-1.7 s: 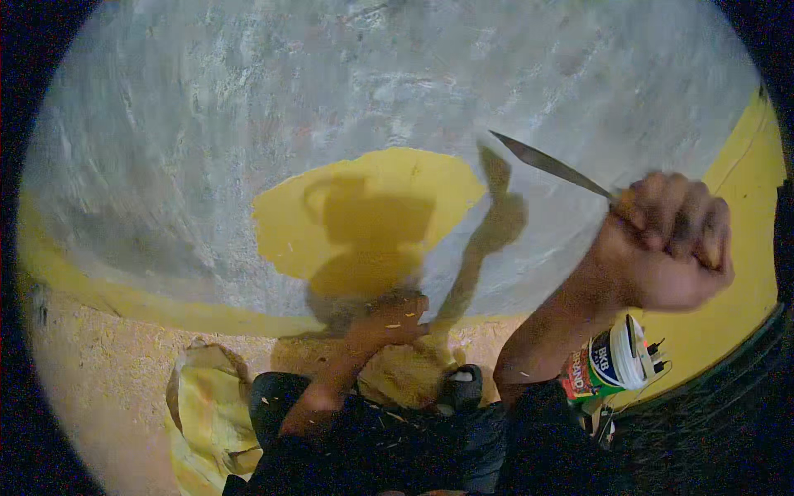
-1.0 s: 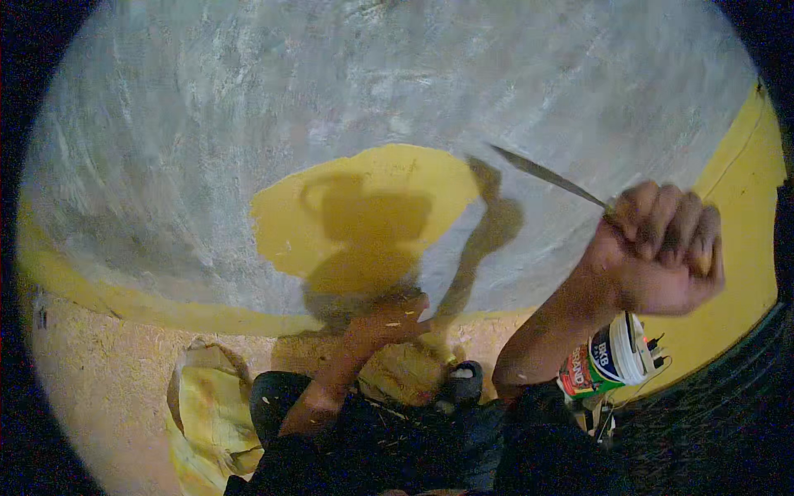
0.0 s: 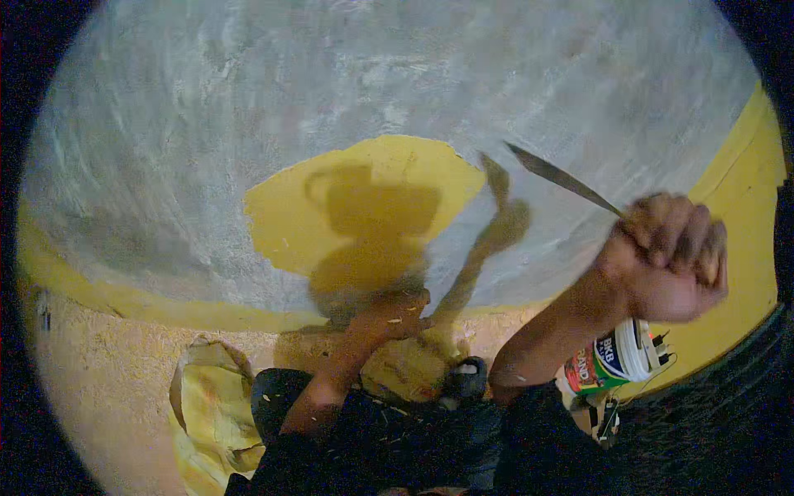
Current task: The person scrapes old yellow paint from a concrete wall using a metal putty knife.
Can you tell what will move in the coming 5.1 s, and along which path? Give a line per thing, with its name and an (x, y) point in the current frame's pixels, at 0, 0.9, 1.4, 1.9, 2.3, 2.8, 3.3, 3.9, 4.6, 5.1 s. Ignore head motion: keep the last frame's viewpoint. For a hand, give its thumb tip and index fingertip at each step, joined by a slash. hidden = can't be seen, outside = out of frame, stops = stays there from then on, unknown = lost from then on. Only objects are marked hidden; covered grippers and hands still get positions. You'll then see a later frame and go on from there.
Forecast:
metal putty knife with wooden handle: (603, 203) (542, 194) (549, 189) (549, 189) (549, 188) (563, 186) (555, 192) (546, 199) (512, 198) (520, 190)
left hand: (429, 326)/(421, 304) (431, 322)/(422, 302) (418, 323)/(416, 303) (395, 353)/(392, 338) (393, 350)/(386, 335) (392, 352)/(388, 334) (387, 352)/(385, 341) (389, 356)/(381, 340) (383, 353)/(383, 340) (381, 355)/(380, 340)
right hand: (721, 248)/(692, 264) (679, 205)/(648, 226) (678, 196)/(654, 209) unknown

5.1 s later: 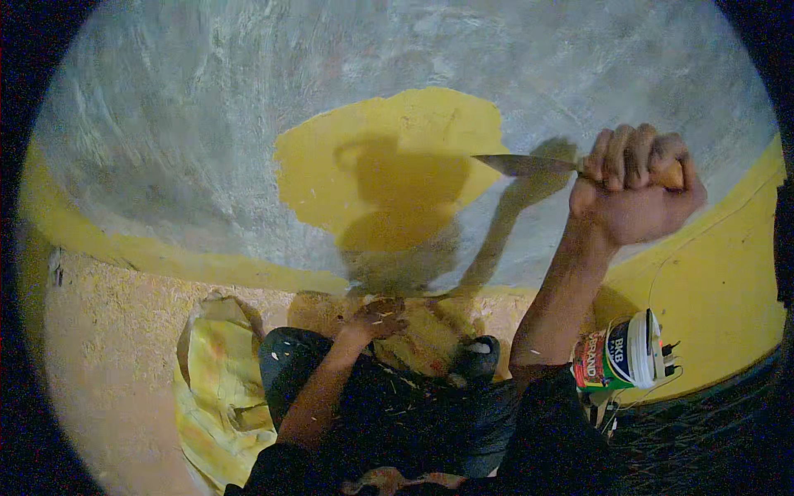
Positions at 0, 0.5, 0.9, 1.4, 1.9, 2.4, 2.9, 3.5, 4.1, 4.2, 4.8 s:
metal putty knife with wooden handle: (569, 166) (601, 135) (600, 126) (610, 110) (633, 109) (637, 104) (594, 89) (540, 80) (545, 117) (583, 136) (539, 129)
left hand: (399, 325)/(400, 309) (404, 323)/(401, 307) (409, 323)/(407, 307) (399, 324)/(409, 311) (398, 324)/(409, 313) (402, 321)/(414, 314) (399, 325)/(410, 316) (390, 326)/(406, 318) (394, 320)/(406, 310) (391, 320)/(403, 311) (393, 330)/(409, 323)
right hand: (707, 180)/(682, 199) (753, 187)/(722, 198) (763, 177)/(727, 181) unknown

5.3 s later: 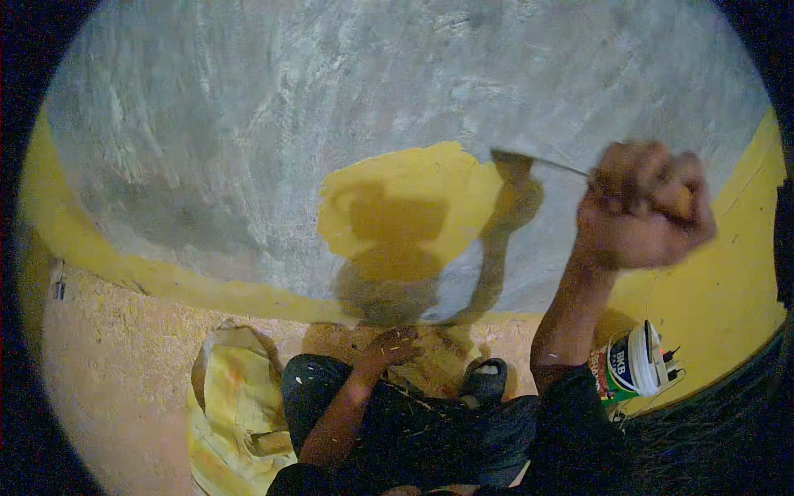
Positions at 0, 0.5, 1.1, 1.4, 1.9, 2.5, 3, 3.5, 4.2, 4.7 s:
metal putty knife with wooden handle: (579, 172) (623, 203) (549, 201) (581, 201) (582, 215) (596, 210) (587, 197) (626, 207) (575, 184) (581, 209)
left hand: (407, 354)/(422, 346) (399, 355)/(412, 341) (398, 358)/(400, 344) (399, 353)/(407, 340) (384, 354)/(398, 339) (396, 357)/(405, 342) (408, 358)/(417, 342) (390, 348)/(402, 339) (397, 362)/(406, 351) (396, 358)/(410, 350)
right hand: (716, 206)/(677, 216) (697, 202)/(670, 209) (663, 204)/(645, 216) (690, 223)/(660, 231) (668, 218)/(649, 216) (688, 245)/(657, 246) (687, 218)/(657, 218) (724, 246)/(694, 253) (691, 202)/(660, 206) (687, 225)/(657, 230)

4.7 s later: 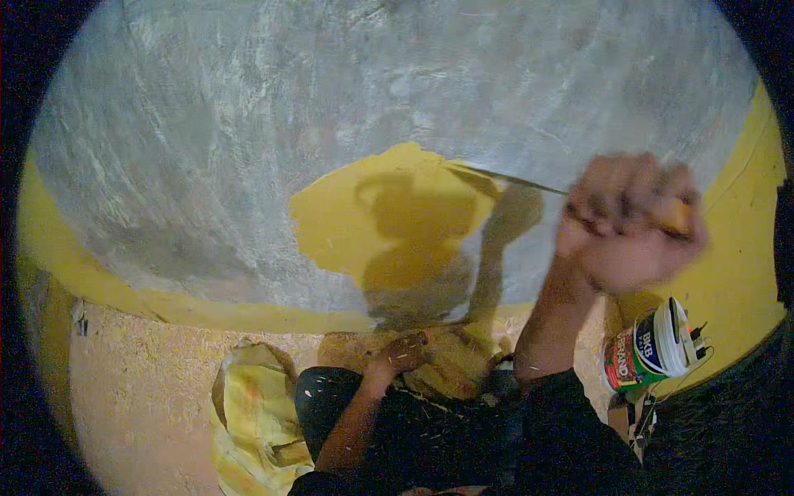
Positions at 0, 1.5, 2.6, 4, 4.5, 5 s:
metal putty knife with wooden handle: (557, 192) (576, 188) (593, 203) (561, 194) (568, 224) (603, 208)
left hand: (409, 359)/(422, 351) (421, 356)/(420, 343) (426, 361)/(419, 344) (417, 363)/(420, 348) (406, 358)/(414, 345) (425, 353)/(419, 338)
right hand: (693, 196)/(655, 207) (698, 198)/(664, 199) (694, 209)/(660, 222) (672, 187)/(640, 198) (687, 246)/(651, 259) (713, 225)/(685, 239)

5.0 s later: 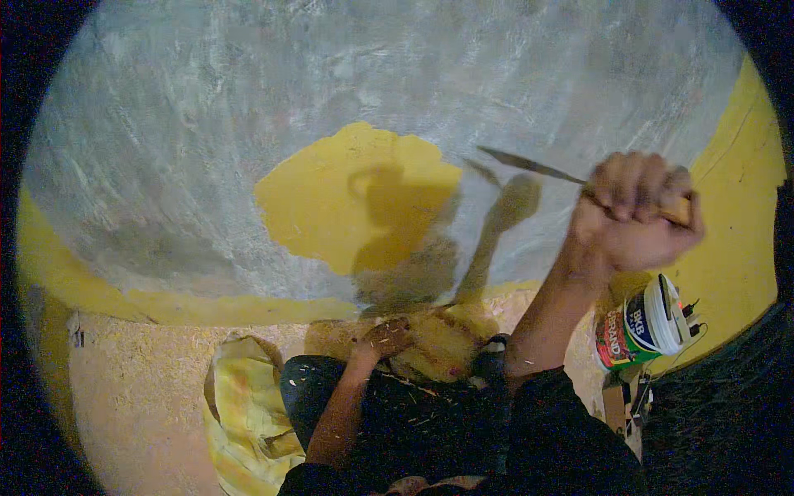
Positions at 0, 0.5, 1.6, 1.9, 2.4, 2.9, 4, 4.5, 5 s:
metal putty knife with wooden handle: (576, 180) (553, 201) (523, 157) (509, 157) (518, 149) (493, 147) (552, 165) (553, 167) (557, 208)
right hand: (699, 195)/(668, 210) (680, 223)/(646, 233) (667, 164)/(612, 165) (662, 160)/(606, 162) (692, 173)/(640, 179) (675, 153)/(618, 153) (676, 153)/(641, 177) (671, 179)/(630, 187) (644, 184)/(624, 211)

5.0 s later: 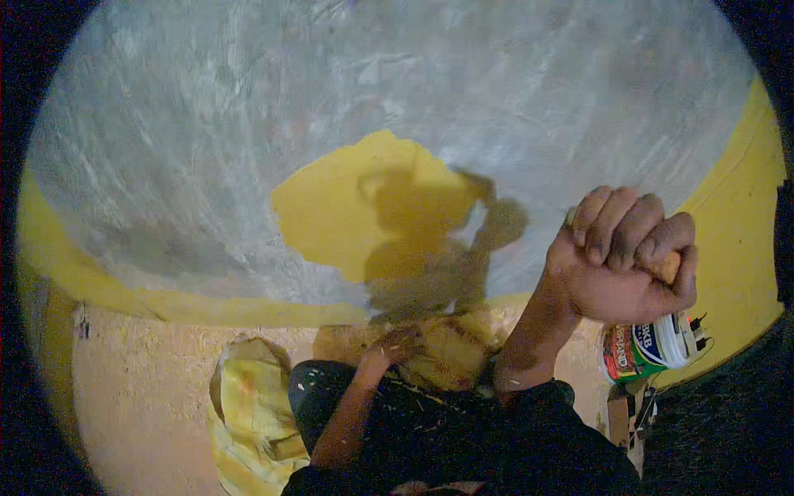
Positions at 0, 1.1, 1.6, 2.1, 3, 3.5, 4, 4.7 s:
metal putty knife with wooden handle: (562, 213) (538, 330) (569, 360) (540, 344) (375, 340) (363, 312) (363, 312) (374, 311)
left hand: (406, 351)/(413, 333) (433, 358)/(441, 345) (426, 311)/(432, 296) (360, 350)/(360, 326) (344, 305)/(349, 303) (353, 290)/(360, 295) (354, 290)/(361, 293) (359, 286)/(370, 290)
right hand: (649, 189)/(629, 216) (599, 306)/(570, 317) (610, 334)/(589, 343) (554, 335)/(551, 334) (392, 361)/(391, 349) (363, 331)/(360, 320) (364, 331)/(363, 312) (372, 327)/(378, 302)

